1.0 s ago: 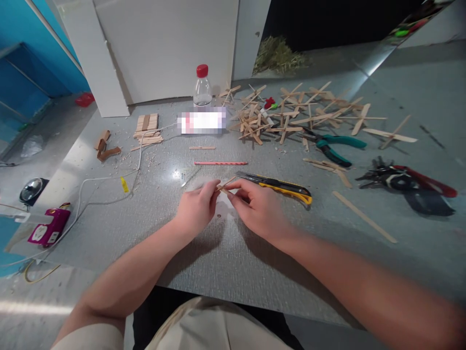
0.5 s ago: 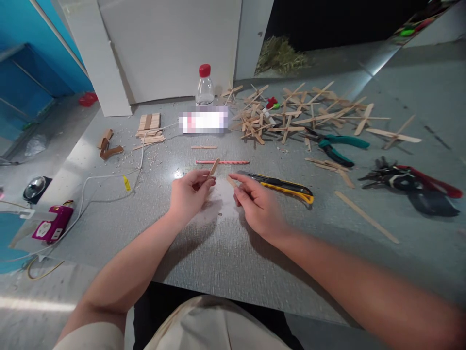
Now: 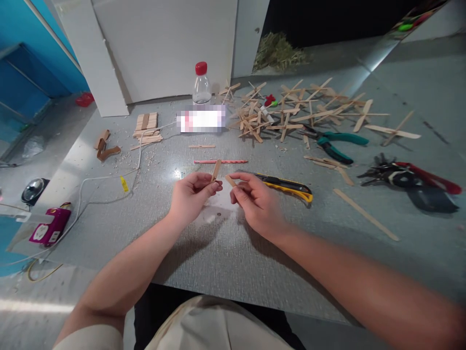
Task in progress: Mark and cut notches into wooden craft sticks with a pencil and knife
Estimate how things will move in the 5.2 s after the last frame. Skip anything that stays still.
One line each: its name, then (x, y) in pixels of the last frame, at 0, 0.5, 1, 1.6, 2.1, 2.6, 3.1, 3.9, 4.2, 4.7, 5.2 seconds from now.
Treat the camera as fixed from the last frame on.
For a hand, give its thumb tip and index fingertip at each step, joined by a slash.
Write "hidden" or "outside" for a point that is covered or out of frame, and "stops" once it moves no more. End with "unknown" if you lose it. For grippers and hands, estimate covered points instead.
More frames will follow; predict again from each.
notched wooden craft stick: (216, 172) (218, 176) (218, 175) (221, 178) (221, 178) (222, 180) (224, 182) (216, 175) (228, 183) (227, 186) (226, 188)
plain wooden craft stick: (234, 185) (234, 186) (229, 190) (230, 191) (230, 193) (232, 193) (233, 193) (237, 186) (248, 177) (243, 176) (242, 176)
left hand: (219, 185)/(213, 181) (221, 188)/(213, 182) (223, 188)/(214, 183) (225, 188)/(220, 186) (226, 188)/(221, 189) (228, 189)/(222, 193) (228, 192)/(225, 193) (221, 184)/(216, 178) (225, 191)/(224, 184) (223, 191)/(225, 187) (220, 190)/(225, 193)
right hand: (234, 189)/(228, 180) (235, 192)/(229, 182) (231, 195)/(225, 187) (230, 195)/(222, 188) (231, 196)/(222, 192) (233, 197)/(223, 195) (234, 198)/(224, 197) (239, 189)/(228, 185) (233, 186)/(232, 182) (233, 188)/(229, 185) (232, 190)/(227, 188)

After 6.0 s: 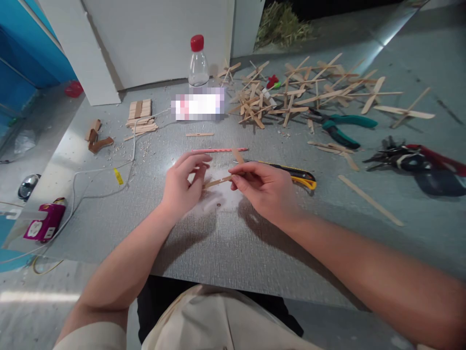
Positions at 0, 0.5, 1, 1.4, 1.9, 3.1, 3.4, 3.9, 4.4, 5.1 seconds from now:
notched wooden craft stick: (218, 181) (226, 179) (222, 180) (223, 181) (224, 181) (225, 181) (226, 181) (226, 180) (213, 162) (218, 169)
plain wooden craft stick: (242, 163) (243, 164) (243, 165) (244, 164) (244, 165) (253, 168) (254, 168) (255, 173) (263, 167) (234, 185)
left hand: (203, 169)/(212, 165) (221, 184)/(223, 187) (217, 185)/(220, 189) (216, 183)/(220, 188) (214, 184)/(221, 187) (217, 188)/(215, 185) (219, 190)/(216, 190) (220, 185)/(217, 183) (207, 170)/(198, 172) (216, 177)/(208, 180)
right hand: (232, 178)/(230, 176) (232, 181)/(229, 178) (231, 184)/(229, 180) (233, 184)/(231, 180) (232, 184)/(230, 181) (238, 186)/(233, 184) (238, 186)/(236, 182) (238, 188)/(235, 192) (238, 188)/(236, 170) (240, 199)/(225, 199)

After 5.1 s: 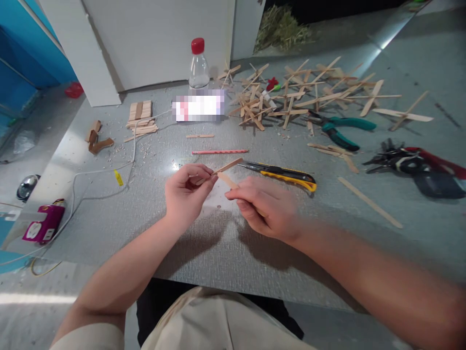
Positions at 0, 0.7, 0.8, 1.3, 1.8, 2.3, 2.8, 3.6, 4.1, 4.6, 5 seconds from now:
notched wooden craft stick: (219, 171) (226, 177) (224, 177) (204, 158) (208, 162) (173, 151) (190, 157) (204, 172) (206, 176) (205, 181) (205, 189)
plain wooden craft stick: (234, 188) (235, 192) (235, 192) (231, 200) (233, 199) (241, 164) (276, 149) (232, 176) (224, 181) (229, 190) (228, 194)
yellow and black utility knife: (282, 174) (282, 174) (282, 174) (282, 174) (282, 174) (282, 174) (265, 168) (291, 166) stops
left hand: (217, 179)/(209, 182) (222, 186)/(217, 187) (217, 181)/(212, 182) (204, 167)/(198, 161) (208, 168)/(202, 160) (174, 152)/(176, 152) (193, 162)/(184, 151) (203, 180)/(209, 168) (201, 177)/(207, 177) (195, 170)/(200, 171) (205, 181)/(211, 173)
right hand: (240, 202)/(226, 201) (230, 198)/(222, 194) (229, 201)/(222, 197) (227, 210)/(220, 209) (226, 205)/(221, 204) (237, 178)/(235, 173) (272, 167)/(267, 167) (237, 189)/(233, 190) (232, 190)/(229, 190) (229, 194)/(223, 196) (228, 189)/(224, 191)

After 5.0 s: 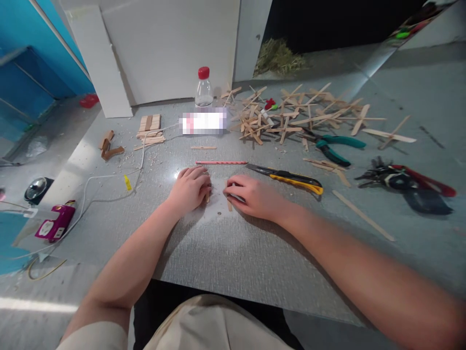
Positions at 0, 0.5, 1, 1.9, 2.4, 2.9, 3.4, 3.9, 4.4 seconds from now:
notched wooden craft stick: (208, 196) (202, 176) (202, 151) stops
red patterned pencil: (222, 163) (222, 163) (222, 163) (222, 163) (220, 165) (220, 172) (228, 158) (281, 172) (257, 184)
thin wooden skewer: hidden hidden hidden hidden (211, 205) (231, 219) (224, 203) (233, 190) (230, 187)
left hand: (208, 188)/(213, 182) (200, 177)/(203, 176) (199, 148)/(195, 143) (189, 170)/(186, 164) (201, 190)/(202, 189) (211, 207)/(216, 206) (231, 217)/(225, 203) (230, 210)/(231, 200) (228, 205)/(230, 197)
right hand: (229, 197)/(225, 199) (227, 195)/(224, 196) (221, 199)/(217, 188) (231, 187)/(228, 176) (230, 179)/(230, 167) (230, 180)/(231, 169) (234, 170)/(238, 158) (237, 174)/(241, 179) (235, 190)/(236, 194)

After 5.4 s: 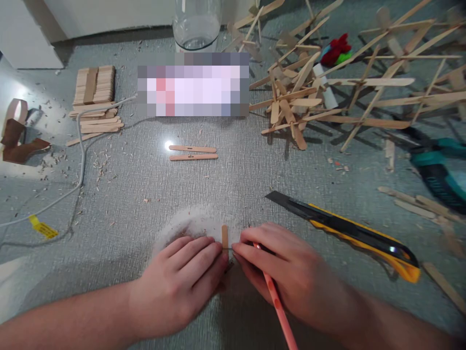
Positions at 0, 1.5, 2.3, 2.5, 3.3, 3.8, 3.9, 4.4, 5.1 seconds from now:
red patterned pencil: (277, 301) (276, 298) (279, 299) (323, 288) (313, 275) (315, 278) stops
right hand: (244, 253)/(235, 260) (241, 251)/(234, 261) (244, 251)/(235, 256) (278, 261)/(250, 257) (239, 252)/(249, 265) stops

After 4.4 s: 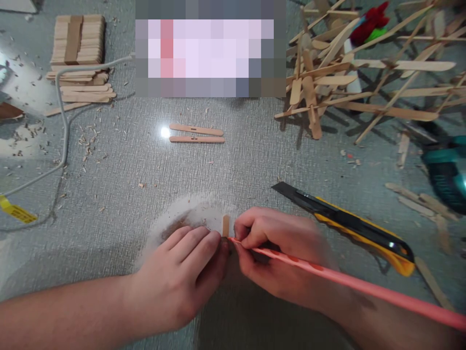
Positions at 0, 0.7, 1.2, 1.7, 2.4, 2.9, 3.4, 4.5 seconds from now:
red patterned pencil: (339, 277) (335, 277) (334, 277) (334, 279) (335, 278) (346, 278) (351, 270) (343, 273)
right hand: (241, 242)/(253, 257) (240, 242)/(255, 256) (241, 243)/(257, 255) (239, 243)/(255, 253) (240, 239)/(239, 241) (239, 238)/(239, 241) (243, 237)/(243, 240) (244, 242)/(246, 249)

